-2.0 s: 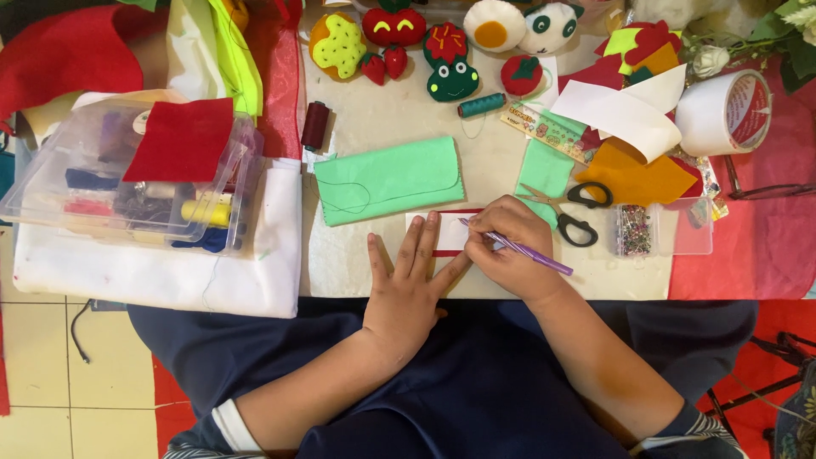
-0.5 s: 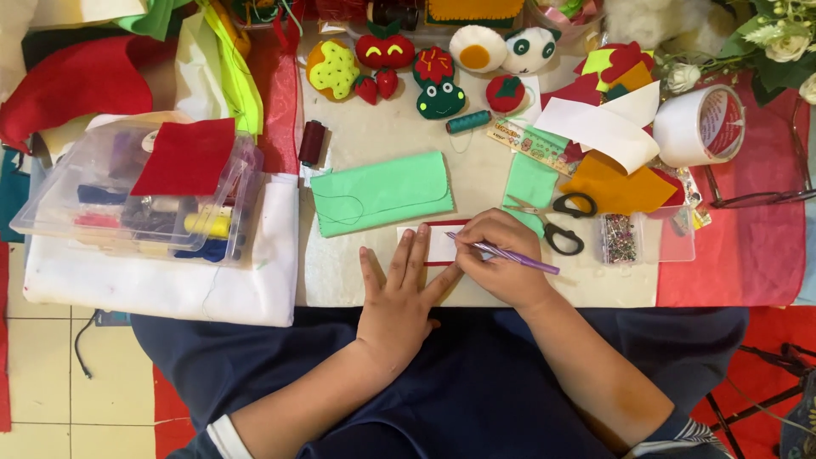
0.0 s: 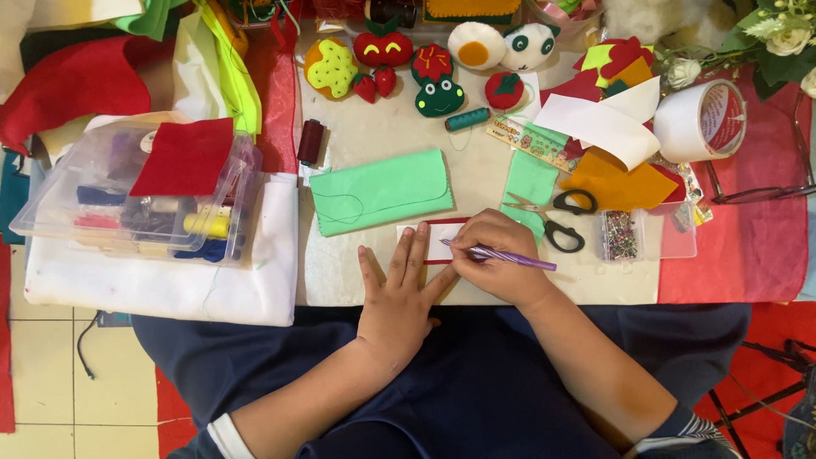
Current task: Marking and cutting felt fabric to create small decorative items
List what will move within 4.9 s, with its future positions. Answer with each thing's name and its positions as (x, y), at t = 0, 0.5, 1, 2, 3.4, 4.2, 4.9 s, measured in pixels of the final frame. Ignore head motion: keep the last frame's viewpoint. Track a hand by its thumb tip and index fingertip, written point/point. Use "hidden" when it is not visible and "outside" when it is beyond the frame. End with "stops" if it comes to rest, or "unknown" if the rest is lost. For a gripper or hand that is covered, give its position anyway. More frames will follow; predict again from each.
purple pen: (500, 254) (508, 252) (509, 252) (544, 223) hidden (517, 332) (517, 332)
white rectangular strip: (447, 241) (450, 241) (453, 240) (464, 234) (519, 196) (481, 257) (468, 233)
small red felt rectangle: (440, 261) (440, 261) (440, 261) (440, 261) (461, 238) (463, 312) (398, 247)
left hand: (431, 323)/(458, 258) (431, 322)/(459, 257) (430, 321)/(461, 255) (436, 318)/(471, 249) (451, 249)/(421, 213) (435, 245)/(452, 233) (456, 259)/(451, 214)
right hand: (455, 246)/(463, 251) (461, 249)/(471, 255) (468, 241)/(471, 244) (500, 228)/(513, 223) (548, 211)/(558, 189) (514, 278)/(534, 278) (473, 255)/(492, 261)

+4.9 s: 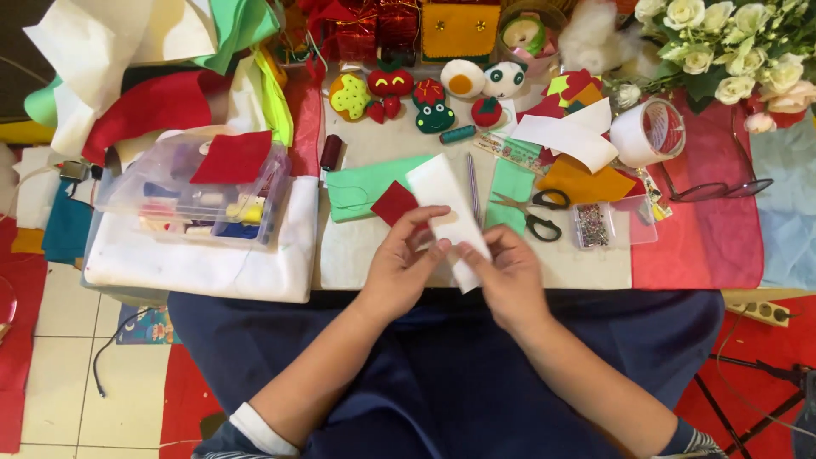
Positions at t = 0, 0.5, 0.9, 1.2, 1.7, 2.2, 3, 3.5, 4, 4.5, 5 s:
white rectangular strip: (453, 222) (443, 253) (456, 294) (464, 287) (457, 286) (456, 293) (469, 319) (470, 334) (471, 360) (481, 366) (489, 384)
black-handled scissors: (534, 209) (532, 211) (571, 237) (525, 334) (520, 329) (528, 334) (532, 346) (539, 356) (555, 377) (557, 383) (560, 383)
left hand: (442, 241)/(437, 205) (445, 270)/(433, 207) (460, 326)/(454, 232) (469, 334)/(464, 233) (465, 338)/(460, 236) (459, 341)/(459, 241) (462, 370)/(478, 273) (458, 385)/(486, 288) (450, 412)/(502, 311) (459, 422)/(518, 318) (463, 435)/(529, 339)
right hand: (458, 243)/(474, 248) (548, 231)/(554, 206) (556, 270)/(555, 259) (524, 364)/(514, 346) (512, 367)/(524, 358) (520, 378)/(549, 368) (531, 396)/(561, 379) (544, 405)/(566, 387) (559, 429)/(583, 396) (565, 438)/(567, 399) (574, 444)/(580, 397)

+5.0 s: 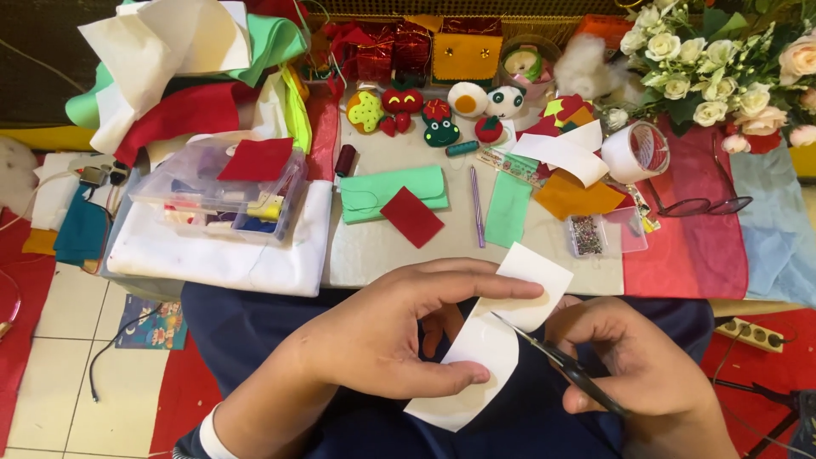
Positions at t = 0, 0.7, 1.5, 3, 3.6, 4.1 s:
white rectangular strip: (492, 335) (579, 235) (561, 258) (546, 262) (521, 220) (534, 232)
black-handled scissors: (553, 356) (590, 306) (576, 316) (593, 331) (562, 332) (571, 339)
left hand: (469, 381)/(526, 296) (391, 282)/(350, 226) (535, 371)/(547, 264) (514, 368)/(546, 274) (542, 294)/(547, 255) (555, 307)/(555, 243)
right hand: (567, 412)/(572, 376) (580, 347)/(580, 340) (553, 354)/(547, 349) (582, 380)/(598, 325) (544, 376)/(555, 370) (555, 384)/(557, 376)

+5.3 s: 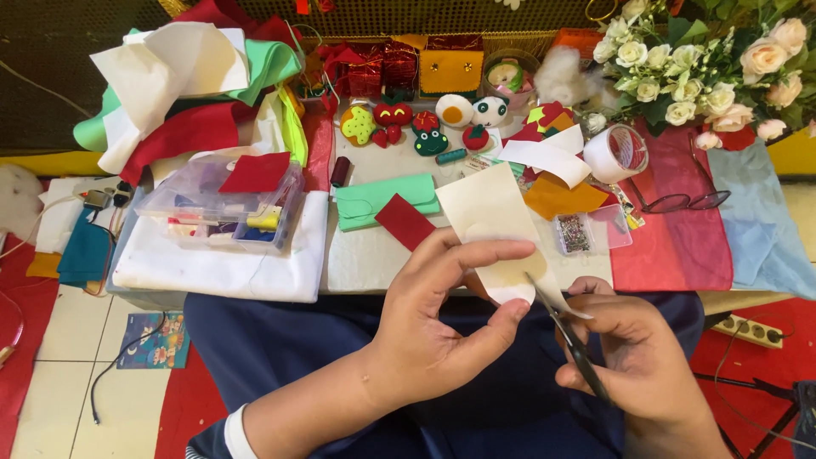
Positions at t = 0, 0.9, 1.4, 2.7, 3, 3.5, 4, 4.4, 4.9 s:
white rectangular strip: (502, 238) (461, 277) (475, 297) (484, 294) (484, 294) (487, 300) (526, 255) (560, 231) (572, 244)
black-handled scissors: (565, 334) (533, 344) (551, 373) (545, 371) (539, 369) (536, 369) (543, 359) (528, 331) (532, 336)
left hand: (517, 311)/(524, 250) (490, 286)/(502, 272) (481, 352)/(479, 321) (476, 301)/(440, 342) (476, 301)/(439, 344) (477, 307)/(435, 344) (457, 275)/(467, 277) (502, 304)/(503, 319) (503, 306)/(497, 336)
right hand: (550, 385)/(583, 366) (517, 383)/(530, 383) (563, 427)/(571, 383) (550, 423)/(563, 394) (549, 424)/(560, 391) (544, 426)/(564, 385) (529, 396)/(551, 378) (512, 374)/(520, 369) (517, 380)/(517, 355)

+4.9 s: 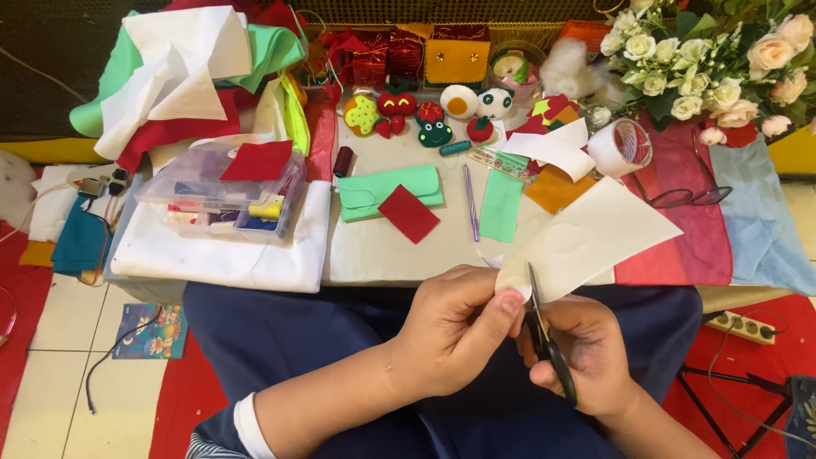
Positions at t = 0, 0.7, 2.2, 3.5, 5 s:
white rectangular strip: (587, 240) (585, 246) (585, 312) (582, 332) (567, 347)
black-handled scissors: (541, 331) (556, 337) (534, 336) (561, 354) (577, 367)
left hand: (515, 301)/(508, 331) (513, 308)/(503, 338) (506, 295)/(496, 333) (509, 323)/(489, 347) (509, 324)/(481, 347)
right hand: (526, 375)/(524, 350) (547, 385)/(572, 373) (521, 375)/(522, 358) (548, 401)/(573, 373) (584, 415)/(581, 384)

